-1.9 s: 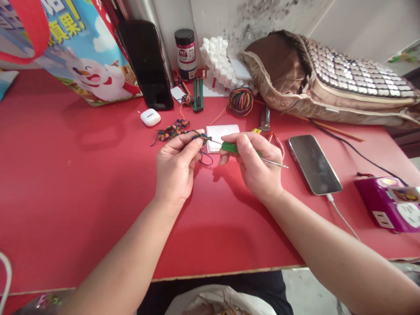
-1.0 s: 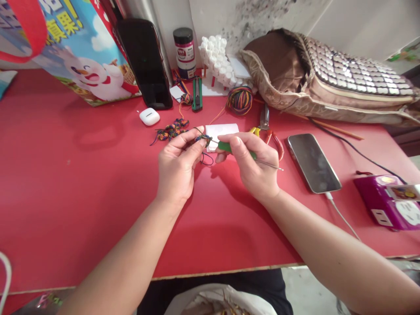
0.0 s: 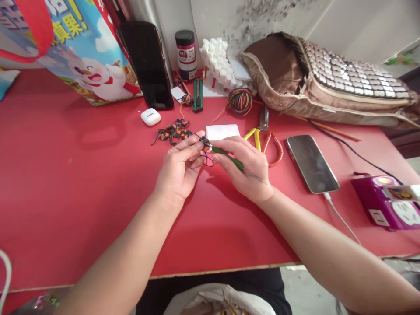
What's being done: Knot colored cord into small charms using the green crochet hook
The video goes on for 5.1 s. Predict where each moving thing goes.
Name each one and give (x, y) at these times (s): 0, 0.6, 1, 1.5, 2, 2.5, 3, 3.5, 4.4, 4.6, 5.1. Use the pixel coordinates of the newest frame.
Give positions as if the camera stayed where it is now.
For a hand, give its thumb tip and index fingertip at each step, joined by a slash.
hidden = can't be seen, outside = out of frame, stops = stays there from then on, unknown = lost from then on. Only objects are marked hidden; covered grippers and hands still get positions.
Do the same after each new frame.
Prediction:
green crochet hook: (231, 159) (228, 163) (233, 161) (246, 151) (253, 146) (252, 142) (249, 151) (247, 144) (242, 149) (239, 156) (240, 152)
small knotted cord charm: (205, 144) (206, 142) (205, 146) (207, 152) (209, 161) (211, 155) (211, 157) (212, 146) (211, 146) (215, 147) (215, 147)
left hand: (206, 142)/(203, 133) (211, 139)/(205, 128) (205, 144)/(210, 127) (207, 150)/(217, 140) (210, 160)/(220, 147) (216, 156)/(216, 134) (220, 155)/(217, 133) (219, 149)/(213, 127) (221, 150)/(206, 123) (224, 150)/(205, 122) (220, 148)/(210, 126)
right hand: (213, 157)/(207, 147) (210, 160)/(204, 144) (212, 159)/(207, 153) (221, 148)/(223, 155) (240, 142)/(237, 148) (244, 136)/(237, 143) (239, 147)/(234, 150) (239, 138)/(231, 140) (231, 140)/(227, 144) (221, 149)/(216, 146) (231, 144)/(222, 141)

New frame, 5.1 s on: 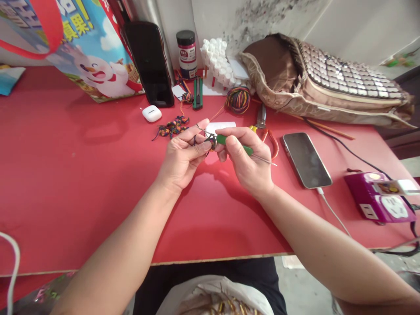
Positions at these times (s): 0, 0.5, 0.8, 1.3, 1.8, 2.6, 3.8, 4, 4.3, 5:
green crochet hook: (235, 145) (239, 142) (249, 138) (258, 139) (241, 140) (245, 141) (258, 142) (259, 141) (259, 140) (244, 158)
small knotted cord charm: (212, 141) (210, 142) (208, 144) (209, 151) (212, 141) (221, 155) (227, 164) (225, 161) (224, 160) (214, 151)
left hand: (217, 142)/(208, 122) (216, 144)/(206, 122) (214, 145)/(207, 122) (213, 152)/(214, 129) (217, 146)/(211, 122) (227, 158)/(226, 132) (230, 168)/(235, 142) (229, 166)/(233, 141) (228, 165)/(231, 141) (221, 154)/(215, 137)
right hand: (227, 137)/(218, 135) (231, 131)/(221, 134) (238, 125)/(228, 132) (245, 126)/(242, 139) (234, 120)/(225, 131) (247, 105)/(231, 140) (260, 102)/(245, 143) (261, 101)/(242, 139) (261, 99)/(237, 130) (223, 149)/(222, 160)

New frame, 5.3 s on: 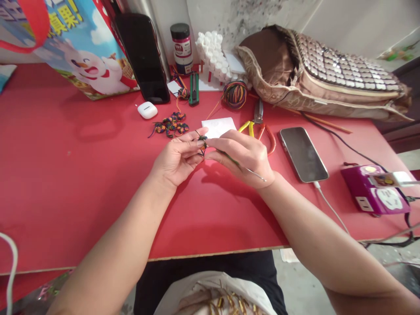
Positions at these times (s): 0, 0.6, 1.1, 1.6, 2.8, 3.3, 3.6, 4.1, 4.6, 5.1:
green crochet hook: (230, 158) (223, 160) (232, 154) (238, 149) (246, 138) (240, 136) (240, 136) (236, 141) (236, 136) (233, 139)
small knotted cord charm: (203, 144) (201, 139) (203, 143) (205, 147) (212, 151) (210, 142) (210, 140) (207, 144) (206, 138) (207, 141)
left hand: (207, 142)/(207, 131) (206, 141)/(203, 120) (202, 145)/(209, 122) (203, 147)/(217, 131) (219, 150)/(217, 125) (211, 142)/(207, 115) (213, 143)/(205, 116) (209, 140)/(206, 113) (212, 137)/(204, 114) (213, 139)/(203, 118)
right hand: (208, 159)/(201, 148) (204, 153)/(202, 146) (213, 145)/(216, 157) (216, 140)/(226, 156) (231, 121)/(230, 142) (232, 114)/(224, 136) (236, 113)/(223, 134) (228, 126)/(223, 144) (231, 121)/(218, 131) (227, 123)/(217, 138)

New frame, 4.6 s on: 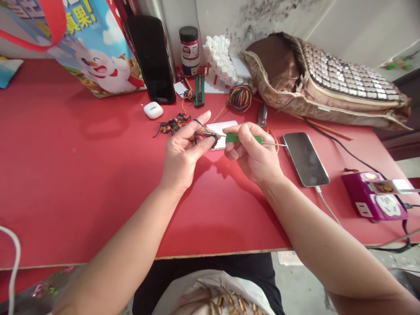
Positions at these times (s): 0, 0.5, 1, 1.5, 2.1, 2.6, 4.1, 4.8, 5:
small knotted cord charm: (214, 139) (215, 143) (216, 141) (217, 139) (215, 141) (214, 140) (209, 138) (206, 136) (205, 136)
left hand: (220, 139)/(213, 116) (220, 141)/(211, 119) (221, 142)/(212, 120) (223, 141)/(212, 118) (218, 140)/(211, 117) (219, 139)/(209, 119) (214, 138)/(205, 112) (207, 136)/(200, 108) (207, 136)/(198, 108)
right hand: (241, 124)/(226, 133) (237, 126)/(224, 140) (239, 125)/(225, 134) (240, 122)/(226, 131) (228, 131)/(218, 137) (235, 128)/(221, 136) (234, 133)/(221, 134) (237, 130)/(223, 131) (237, 130)/(224, 133)

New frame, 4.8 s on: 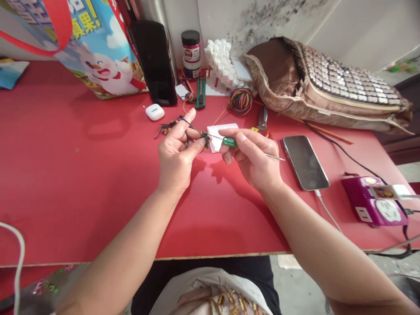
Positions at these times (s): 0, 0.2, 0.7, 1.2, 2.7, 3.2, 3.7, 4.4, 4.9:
green crochet hook: (240, 146) (241, 146) (241, 147) (242, 147) (247, 145) (249, 146) (247, 145) (235, 146) (228, 144)
small knotted cord charm: (205, 139) (205, 139) (206, 140) (206, 141) (207, 146) (208, 148) (211, 146) stops
left hand: (207, 138)/(200, 111) (207, 139)/(199, 111) (207, 139)/(199, 110) (208, 139)/(201, 112) (214, 143)/(207, 114) (215, 143)/(210, 114) (217, 142)/(213, 114) (219, 138)/(209, 114) (214, 138)/(203, 117)
right hand: (236, 134)/(222, 135) (236, 134)/(223, 137) (235, 136)/(222, 140) (235, 137)/(223, 140) (242, 130)/(228, 137) (243, 131)/(231, 140) (241, 130)/(228, 140) (230, 136)/(218, 135) (227, 129)/(213, 132)

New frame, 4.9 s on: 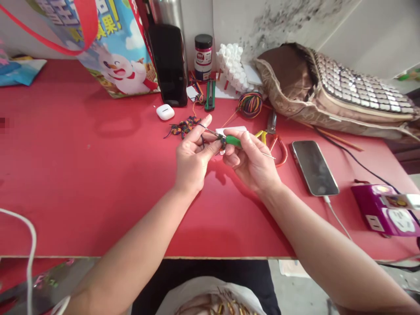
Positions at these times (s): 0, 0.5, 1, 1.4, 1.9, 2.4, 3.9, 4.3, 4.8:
green crochet hook: (241, 144) (241, 140) (244, 147) (249, 145) (252, 143) (253, 145) (265, 143) (268, 145) (252, 144)
small knotted cord charm: (222, 143) (222, 142) (222, 145) (225, 145) (220, 144) (218, 143) (215, 150) (216, 154) (225, 148)
left hand: (227, 138)/(216, 116) (223, 138)/(217, 120) (227, 140)/(217, 119) (229, 143)/(222, 122) (227, 141)/(219, 119) (224, 140)/(217, 117) (222, 149)/(223, 124) (222, 155)/(228, 130) (231, 147)/(227, 122)
right hand: (242, 128)/(226, 132) (238, 130)/(226, 132) (240, 133)/(226, 136) (248, 131)/(230, 135) (249, 136)/(240, 135) (249, 138)/(242, 135) (251, 139)/(248, 141) (255, 142)/(250, 146) (252, 134)/(239, 137)

